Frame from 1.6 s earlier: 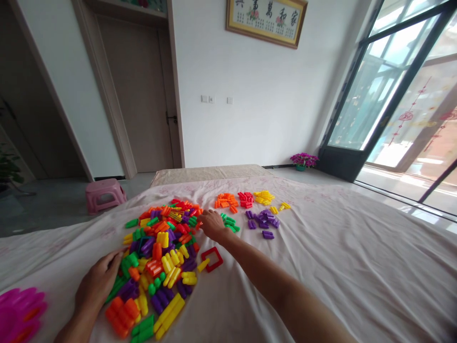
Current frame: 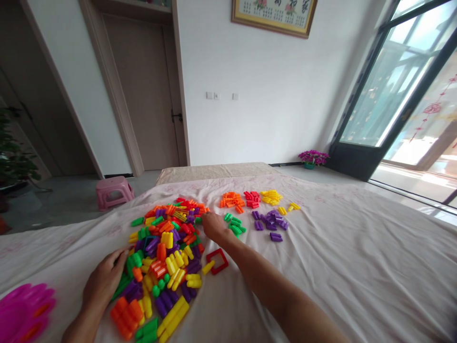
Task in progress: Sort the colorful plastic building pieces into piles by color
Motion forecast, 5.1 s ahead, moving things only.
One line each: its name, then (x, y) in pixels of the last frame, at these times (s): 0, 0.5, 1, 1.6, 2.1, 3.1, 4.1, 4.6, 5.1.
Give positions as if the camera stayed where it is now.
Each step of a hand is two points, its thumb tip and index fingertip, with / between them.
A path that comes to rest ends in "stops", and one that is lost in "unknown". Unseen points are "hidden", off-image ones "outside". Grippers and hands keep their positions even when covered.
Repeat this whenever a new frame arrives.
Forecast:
small green tube piece: (199, 220) (239, 212) hidden hidden hidden hidden hidden hidden hidden
small orange tube piece: hidden (206, 212) (206, 213) (218, 204) hidden hidden hidden hidden hidden
red-orange tube piece: hidden hidden hidden hidden (201, 248) (199, 239) (241, 205) hidden hidden
green double-tube piece: hidden hidden hidden hidden hidden hidden (206, 243) (205, 245) (213, 233)
left hand: (126, 251)/(129, 251) (126, 248)/(127, 244) (144, 236)/(143, 227) stops
right hand: (205, 223)/(202, 222) (237, 210)/(234, 211) (210, 223)/(205, 214) (219, 208)/(218, 205) (218, 244)/(212, 234) (205, 242)/(205, 240) (242, 211)/(238, 205) (208, 240)/(209, 236) (218, 234)/(218, 231)

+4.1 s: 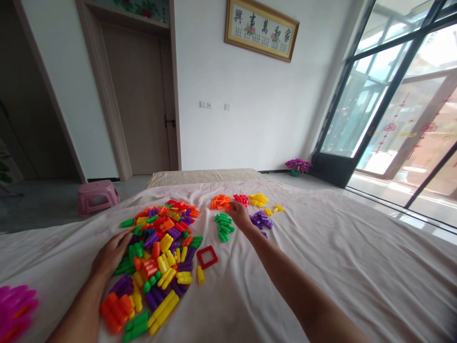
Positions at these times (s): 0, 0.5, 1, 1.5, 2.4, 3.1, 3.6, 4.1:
red square frame piece: (207, 257) (207, 257) (207, 257) (207, 257) (198, 242) (113, 230) hidden hidden
green double-tube piece: (196, 242) (196, 243) (204, 233) (220, 222) hidden hidden hidden hidden
small orange tube piece: hidden hidden (189, 242) (189, 242) (189, 242) (190, 242) (197, 226) (228, 203)
left hand: (131, 234)/(134, 229) (130, 235)/(133, 230) (130, 235)/(133, 231) (130, 235)/(132, 231) (147, 220)/(149, 222) (109, 225)/(106, 221) (103, 244)/(100, 239) (108, 249)/(107, 244)
right hand: (231, 211)/(228, 206) (199, 238)/(200, 235) (208, 232)/(209, 230) (217, 225)/(214, 225) (202, 236)/(200, 235) (198, 240)/(189, 238) (199, 229)/(199, 232) (227, 207)/(224, 206)

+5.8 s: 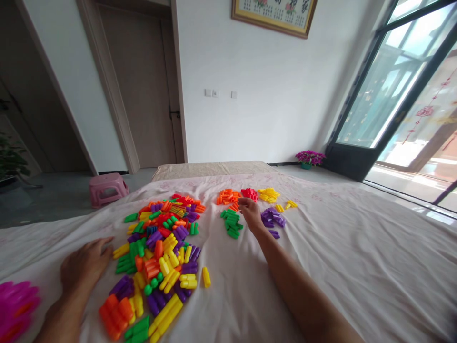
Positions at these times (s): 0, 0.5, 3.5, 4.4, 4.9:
small yellow tube piece: (206, 276) (206, 276) (271, 198) hidden hidden
purple double-tube piece: (181, 233) (181, 233) (181, 233) (196, 237) (226, 209)
right hand: (238, 206)/(237, 201) (203, 238)/(197, 235) (270, 200)/(267, 192) (198, 242)/(194, 234) (228, 213)/(228, 208)

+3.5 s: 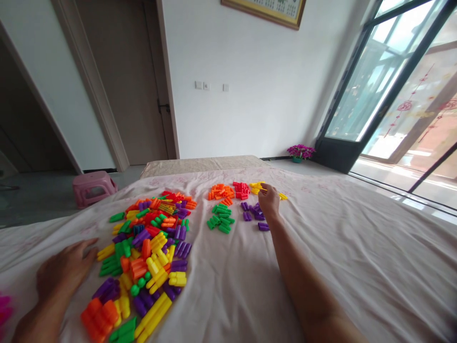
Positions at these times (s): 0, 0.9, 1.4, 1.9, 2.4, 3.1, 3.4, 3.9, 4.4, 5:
green double-tube piece: (186, 225) (186, 225) (186, 225) (186, 225) (186, 225) (192, 230) (194, 232) (217, 212) hidden hidden
purple double-tube piece: (180, 232) (186, 233) (218, 204) hidden hidden hidden hidden hidden hidden hidden
right hand: (261, 193)/(259, 185) (189, 238)/(185, 230) (219, 208)/(220, 203) (244, 207)/(245, 199) (250, 208)/(248, 206) (191, 235)/(186, 226) (191, 241)/(193, 232) (216, 214)/(217, 205) (224, 205)/(223, 211) (207, 231)/(202, 220)

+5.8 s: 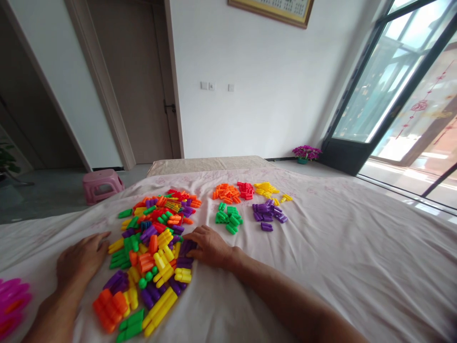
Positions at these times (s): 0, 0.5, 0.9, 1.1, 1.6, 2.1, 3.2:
purple triple-tube piece: (188, 247) (212, 217) hidden hidden hidden hidden hidden
purple double-tube piece: (184, 262) (184, 262) (184, 262) (184, 262) (184, 261) (204, 229) hidden
left hand: (107, 239)/(107, 234) (106, 240)/(106, 234) (107, 240)/(107, 234) (106, 240)/(107, 234) (107, 240)/(107, 234) (107, 241)/(108, 234) (194, 259)/(205, 250)
right hand: (186, 257)/(182, 239) (215, 215)/(213, 214) (263, 194)/(261, 199) (256, 193)/(253, 194) (185, 265)/(184, 258) (204, 229)/(203, 229) (223, 215)/(217, 217)

